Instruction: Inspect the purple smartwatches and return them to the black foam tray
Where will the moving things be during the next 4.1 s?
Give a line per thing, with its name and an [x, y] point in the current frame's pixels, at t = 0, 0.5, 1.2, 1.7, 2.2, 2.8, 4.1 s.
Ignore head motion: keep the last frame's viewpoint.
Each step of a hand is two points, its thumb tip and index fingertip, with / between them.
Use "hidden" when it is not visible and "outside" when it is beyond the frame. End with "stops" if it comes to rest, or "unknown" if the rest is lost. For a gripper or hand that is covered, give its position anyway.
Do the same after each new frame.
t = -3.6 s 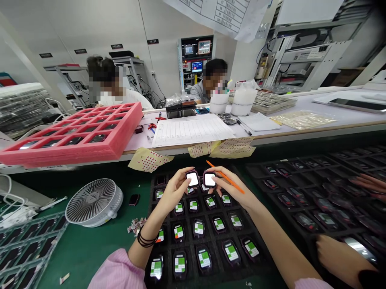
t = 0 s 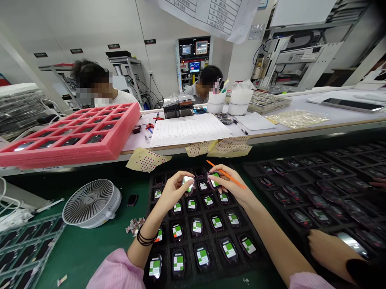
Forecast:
orange plastic stick: [226, 175] [224, 175] [227, 173] [226, 173] [216, 181] [225, 188] [244, 192]
purple smartwatch: [188, 184] [191, 180] [191, 180] [189, 176] [199, 187] [201, 196] [197, 192]
purple smartwatch: [215, 180] [210, 176] [216, 177] [212, 175] [207, 188] [207, 192] [203, 189]
left hand: [195, 179]/[193, 178] [192, 180]/[194, 170] [191, 177]/[195, 170] [194, 182]/[192, 167] [201, 195]/[205, 178] [199, 198]/[210, 182] [196, 199]/[203, 179]
right hand: [208, 176]/[210, 174] [209, 181]/[207, 171] [211, 171]/[212, 172] [209, 179]/[209, 170] [204, 178]/[199, 178] [209, 196]/[198, 185] [242, 181]/[222, 187]

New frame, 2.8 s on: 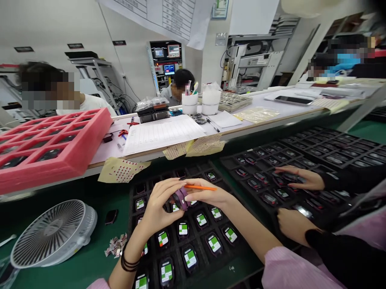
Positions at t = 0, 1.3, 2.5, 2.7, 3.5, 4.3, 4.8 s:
orange plastic stick: [200, 188] [215, 190] [225, 206] [219, 208] [204, 191] [197, 184] [200, 181]
purple smartwatch: [179, 200] [180, 195] [183, 198] [182, 198] [179, 190] [177, 188] [171, 183]
purple smartwatch: [184, 195] [183, 192] [185, 195] [184, 195] [180, 187] [183, 185] [183, 182]
left hand: [178, 203]/[186, 185] [175, 205]/[179, 183] [177, 207]/[181, 184] [177, 208]/[181, 184] [172, 200]/[176, 179] [180, 198]/[173, 178] [175, 193]/[166, 175]
right hand: [185, 199]/[175, 189] [213, 179]/[195, 188] [217, 192]/[198, 207] [214, 194]/[196, 210] [191, 191]/[193, 197] [182, 183]/[196, 188] [185, 181]/[200, 184]

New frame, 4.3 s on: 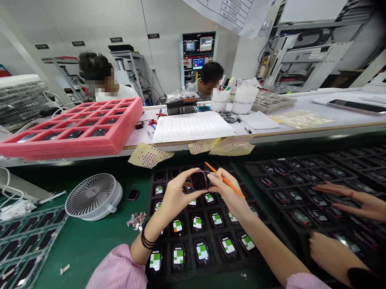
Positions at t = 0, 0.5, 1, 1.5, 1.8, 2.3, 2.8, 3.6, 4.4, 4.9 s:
orange plastic stick: [225, 180] [228, 178] [233, 162] [231, 172] [183, 182] [177, 181] [181, 178] [203, 179] stops
purple smartwatch: [198, 181] [192, 175] [212, 167] [187, 172] [187, 172] [187, 172] hidden hidden hidden hidden
purple smartwatch: [206, 179] [207, 176] [228, 164] [200, 172] [200, 172] [200, 172] [200, 172] hidden hidden hidden
purple smartwatch: [159, 189] [159, 189] [159, 189] [159, 189] [159, 189] [159, 191] [156, 183] [173, 176] [166, 179] [164, 182]
purple smartwatch: hidden hidden [174, 188] [174, 188] [174, 188] [173, 188] [174, 180] [192, 182] stops
left hand: [205, 190]/[200, 170] [199, 184]/[193, 166] [218, 174]/[214, 166] [183, 181]/[184, 179] [157, 198]/[159, 188] [157, 200]/[159, 189] [160, 191]/[157, 180] [173, 185]/[176, 172] [170, 180]/[169, 174] [170, 177]/[171, 173]
right hand: [210, 176]/[222, 184] [213, 174]/[227, 181] [222, 161]/[228, 164] [222, 174]/[226, 176] [179, 185]/[179, 187] [172, 185]/[170, 184] [174, 177]/[171, 178] [192, 176]/[189, 176] [190, 178]/[187, 177] [188, 180]/[187, 177]

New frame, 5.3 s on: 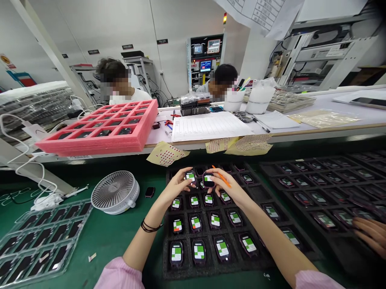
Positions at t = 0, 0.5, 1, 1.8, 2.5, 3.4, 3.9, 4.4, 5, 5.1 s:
orange plastic stick: [222, 177] [220, 178] [220, 179] [222, 177] [220, 178] [219, 179] [220, 178] [214, 186] [222, 176] [222, 182]
purple smartwatch: [190, 176] [188, 177] [189, 178] [190, 176] [189, 175] [188, 174] [184, 168] [183, 167] [189, 171] [193, 174]
purple smartwatch: [208, 180] [205, 181] [207, 182] [208, 177] [206, 180] [207, 181] [207, 180] [206, 193] [210, 197] [210, 197]
left hand: [193, 178]/[193, 169] [191, 174]/[193, 169] [190, 172]/[193, 170] [193, 177]/[193, 167] [197, 182]/[193, 165] [196, 181]/[191, 165] [183, 173]/[187, 164] [178, 167]/[185, 164] [186, 171]/[195, 169] [190, 174]/[197, 174]
right hand: [209, 177]/[206, 173] [207, 181]/[204, 174] [207, 181]/[204, 176] [208, 184]/[206, 172] [207, 184]/[205, 173] [206, 186]/[204, 174] [207, 183]/[206, 173] [206, 202]/[201, 188] [208, 181]/[207, 177] [207, 184]/[204, 177]

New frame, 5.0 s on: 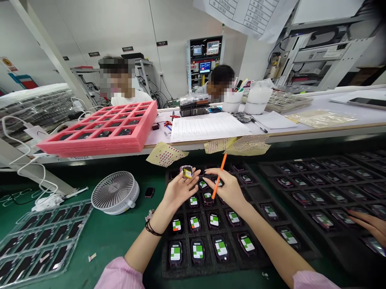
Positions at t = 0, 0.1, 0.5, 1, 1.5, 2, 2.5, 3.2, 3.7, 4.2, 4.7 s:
orange plastic stick: [220, 176] [220, 181] [217, 190] [220, 192] [218, 192] [212, 196] [220, 178] [212, 186] [216, 169] [221, 171] [221, 171]
purple smartwatch: [188, 171] [191, 174] [195, 180] [197, 180] [197, 182] [194, 181] [190, 176] [194, 181] [191, 178] [192, 179] [183, 170]
purple smartwatch: [207, 197] [207, 197] [207, 197] [207, 197] [207, 197] [207, 197] [207, 197] [207, 194] [212, 170] stops
left hand: [185, 171]/[193, 169] [189, 174]/[196, 174] [194, 181]/[198, 182] [195, 183]/[199, 180] [198, 187]/[201, 182] [197, 188]/[199, 182] [197, 187]/[194, 173] [201, 192]/[196, 174] [199, 187]/[192, 172] [200, 187]/[192, 175] [182, 171]/[185, 168]
right hand: [206, 181]/[205, 177] [205, 183]/[202, 176] [204, 187]/[198, 180] [210, 188]/[202, 181] [210, 190]/[199, 182] [206, 193]/[197, 181] [208, 188]/[204, 176] [207, 204]/[204, 190] [209, 180]/[208, 164] [211, 181]/[212, 166] [211, 182]/[211, 167]

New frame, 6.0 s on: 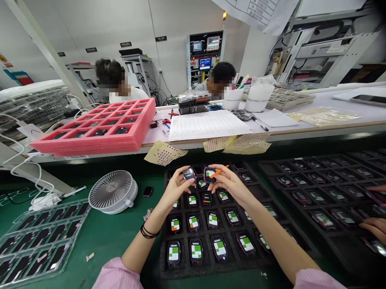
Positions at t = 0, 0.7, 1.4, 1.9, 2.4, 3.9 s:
left hand: [195, 179]/[190, 167] [191, 175]/[190, 168] [192, 176]/[191, 170] [192, 176]/[191, 170] [193, 176]/[193, 174] [195, 178]/[194, 172]

